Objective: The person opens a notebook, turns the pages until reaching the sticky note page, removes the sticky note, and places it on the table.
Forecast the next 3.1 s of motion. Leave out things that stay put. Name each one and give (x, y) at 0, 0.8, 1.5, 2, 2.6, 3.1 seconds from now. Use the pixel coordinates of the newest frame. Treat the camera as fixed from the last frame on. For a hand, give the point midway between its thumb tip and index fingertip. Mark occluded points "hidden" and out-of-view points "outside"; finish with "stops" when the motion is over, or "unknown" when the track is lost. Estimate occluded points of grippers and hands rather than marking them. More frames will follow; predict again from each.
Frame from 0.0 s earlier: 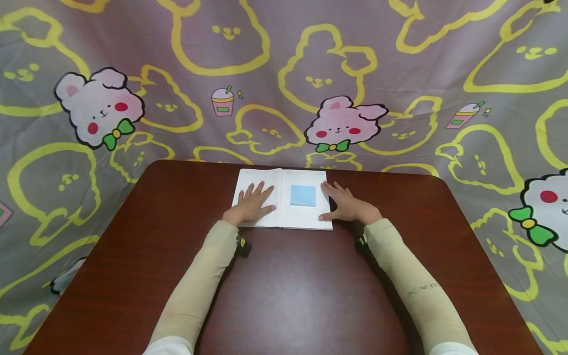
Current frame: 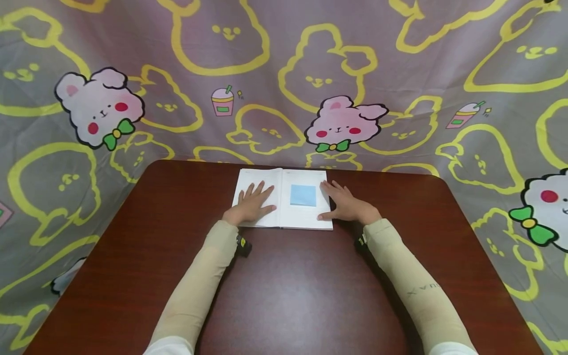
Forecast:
light blue sticky note: (303, 195) (303, 195) (300, 196) (299, 193) (303, 186) (323, 174)
right hand: (319, 201) (294, 197) (296, 197) (295, 192) (309, 187) (330, 176)

